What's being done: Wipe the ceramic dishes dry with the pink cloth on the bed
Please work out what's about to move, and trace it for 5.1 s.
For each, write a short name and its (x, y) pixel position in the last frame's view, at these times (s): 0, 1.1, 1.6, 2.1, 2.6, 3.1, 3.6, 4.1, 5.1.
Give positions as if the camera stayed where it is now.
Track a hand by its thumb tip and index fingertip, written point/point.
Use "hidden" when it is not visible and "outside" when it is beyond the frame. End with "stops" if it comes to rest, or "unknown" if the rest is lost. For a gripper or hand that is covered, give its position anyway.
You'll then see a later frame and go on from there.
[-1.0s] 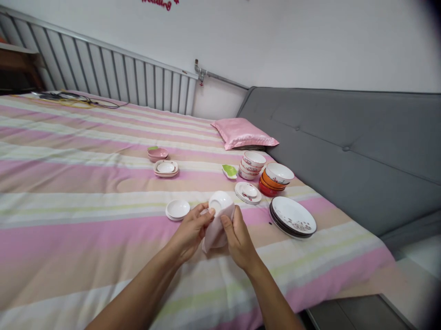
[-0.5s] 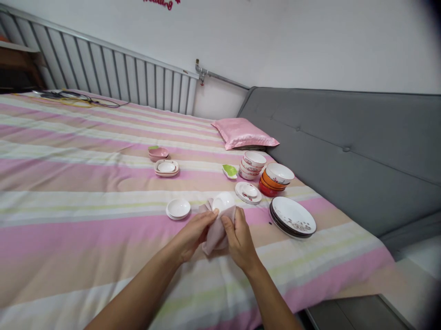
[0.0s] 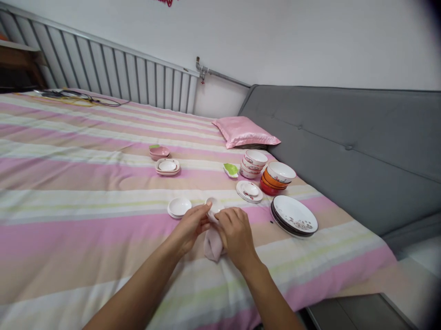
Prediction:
small white ceramic dish: (214, 207) (226, 188) (235, 189) (243, 189) (250, 190) stops
small white ceramic dish: (180, 206) (180, 206) (180, 206) (180, 206) (178, 208) (181, 198) (198, 207) (196, 204) (200, 208)
pink cloth: (214, 242) (215, 207) (215, 207) (215, 207) (215, 207) (215, 207) (215, 207) (217, 207) (205, 206)
left hand: (212, 202)/(213, 211) (202, 194)/(204, 189) (167, 182)/(165, 183) (162, 186)/(161, 188) (161, 187)/(161, 190) (182, 199)/(176, 184) (208, 213)/(198, 197) (188, 190)/(207, 201) (209, 211)/(216, 201)
right hand: (217, 221)/(215, 221) (230, 189)/(229, 198) unknown

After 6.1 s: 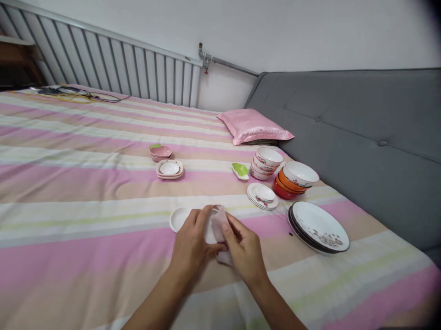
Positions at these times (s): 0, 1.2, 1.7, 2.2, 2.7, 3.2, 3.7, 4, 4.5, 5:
small white ceramic dish: (212, 227) (223, 224) (214, 224) (219, 222) (224, 220) (218, 225) (218, 220) (224, 223) (218, 224) (221, 221)
pink cloth: (221, 234) (224, 246) (220, 246) (221, 241) (225, 244) (222, 248) (221, 241) (225, 246) stops
left hand: (221, 240)/(214, 207) (215, 226)/(223, 215) (211, 231)/(218, 232) (211, 222)/(216, 211) (215, 226)/(217, 214) (211, 229)/(219, 233) (219, 223)/(219, 220) (218, 226)/(219, 217) (211, 227)/(217, 216) (219, 224)/(219, 222)
right hand: (226, 223)/(221, 210) (235, 225)/(230, 223) (228, 228)/(223, 229) (231, 220)/(228, 224) (237, 222)/(234, 223) (232, 227)/(227, 225) (231, 221)/(226, 223) (235, 224)/(234, 226) (232, 225)/(228, 223) (235, 220)/(230, 218)

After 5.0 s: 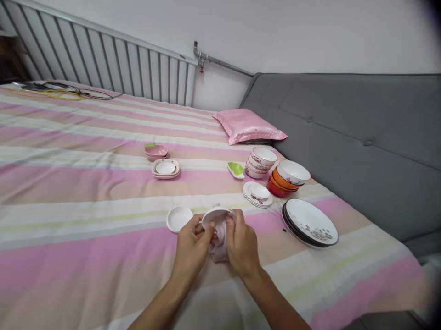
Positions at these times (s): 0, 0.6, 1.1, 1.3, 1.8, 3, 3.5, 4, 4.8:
small white ceramic dish: (218, 218) (217, 216) (213, 217) (212, 217) (216, 215) (198, 211) (205, 216) (208, 214) (212, 212)
pink cloth: (220, 241) (216, 238) (215, 240) (214, 240) (218, 233) (210, 243) (227, 228) (222, 207) (217, 209)
left hand: (216, 222)/(215, 220) (212, 220)/(208, 231) (208, 220)/(206, 212) (205, 219)/(207, 218) (214, 223)/(209, 226) (204, 215)/(201, 210) (211, 225)/(210, 211) (215, 221)/(217, 204) (204, 213)/(214, 206)
right hand: (231, 218)/(227, 216) (229, 217)/(225, 213) (228, 220)/(225, 217) (228, 220)/(224, 216) (227, 218)/(223, 213) (218, 227)/(214, 225) (246, 214)/(235, 210) (219, 232)/(217, 206) (212, 238)/(216, 209)

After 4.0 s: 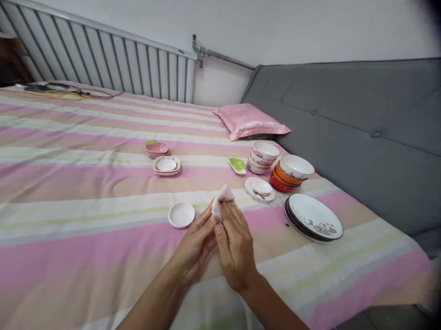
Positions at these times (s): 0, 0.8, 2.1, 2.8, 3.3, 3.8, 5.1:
small white ceramic dish: (208, 210) (212, 207) (226, 227) (223, 216) (223, 215) (216, 210) (221, 217)
pink cloth: (222, 203) (217, 204) (235, 219) (229, 231) (232, 251) (239, 231) (224, 247)
left hand: (216, 216)/(217, 200) (204, 208)/(214, 201) (218, 218)/(230, 209) (225, 229)/(221, 201) (228, 237)/(218, 200) (220, 226)/(215, 197) (210, 214)/(218, 212)
right hand: (219, 227)/(217, 201) (212, 233)/(216, 204) (237, 213)/(240, 206) (227, 212)/(233, 213) (220, 221)/(214, 225) (242, 204)/(227, 206) (235, 216)/(226, 209)

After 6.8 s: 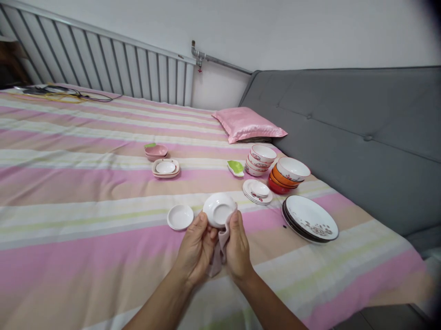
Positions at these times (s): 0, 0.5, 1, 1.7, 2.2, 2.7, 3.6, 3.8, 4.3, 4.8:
small white ceramic dish: (220, 210) (226, 212) (221, 226) (222, 212) (218, 207) (219, 215) (217, 208) (221, 213) (216, 210) (216, 208)
pink cloth: (220, 247) (226, 247) (220, 251) (220, 247) (220, 239) stops
left hand: (208, 212)/(208, 215) (224, 225)/(224, 233) (223, 234)/(225, 223) (222, 220)/(225, 218) (217, 217)/(220, 222) (216, 219)/(215, 208) (214, 215)/(215, 223) (215, 216)/(217, 219) (214, 215)/(217, 220) (210, 212)/(212, 222)
right hand: (233, 215)/(229, 205) (239, 209)/(232, 208) (225, 224)/(226, 221) (224, 217)/(227, 215) (231, 214)/(222, 214) (233, 213)/(224, 212) (223, 218)/(217, 214) (233, 212)/(222, 205) (226, 216)/(219, 214) (227, 216)/(221, 209)

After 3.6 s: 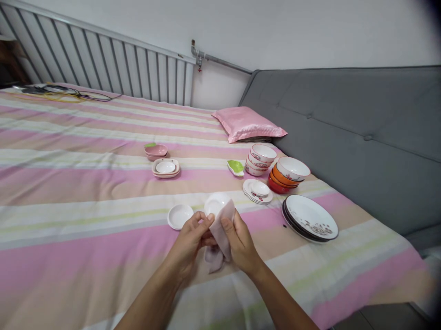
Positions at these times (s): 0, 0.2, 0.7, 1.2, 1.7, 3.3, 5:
small white ceramic dish: (218, 207) (222, 212) (217, 209) (217, 208) (217, 207) (207, 205) (235, 227)
pink cloth: (220, 238) (223, 242) (221, 239) (221, 241) (222, 243) (221, 246) (239, 267)
left hand: (215, 215)/(216, 222) (216, 216)/(218, 219) (216, 214)/(218, 220) (211, 211)/(213, 221) (212, 216)/(214, 224) (204, 209)/(205, 215) (227, 227)/(227, 226)
right hand: (224, 217)/(218, 213) (234, 212)/(223, 205) (227, 216)/(220, 214) (228, 215)/(222, 209) (229, 214)/(233, 204) (227, 231)/(222, 230) unknown

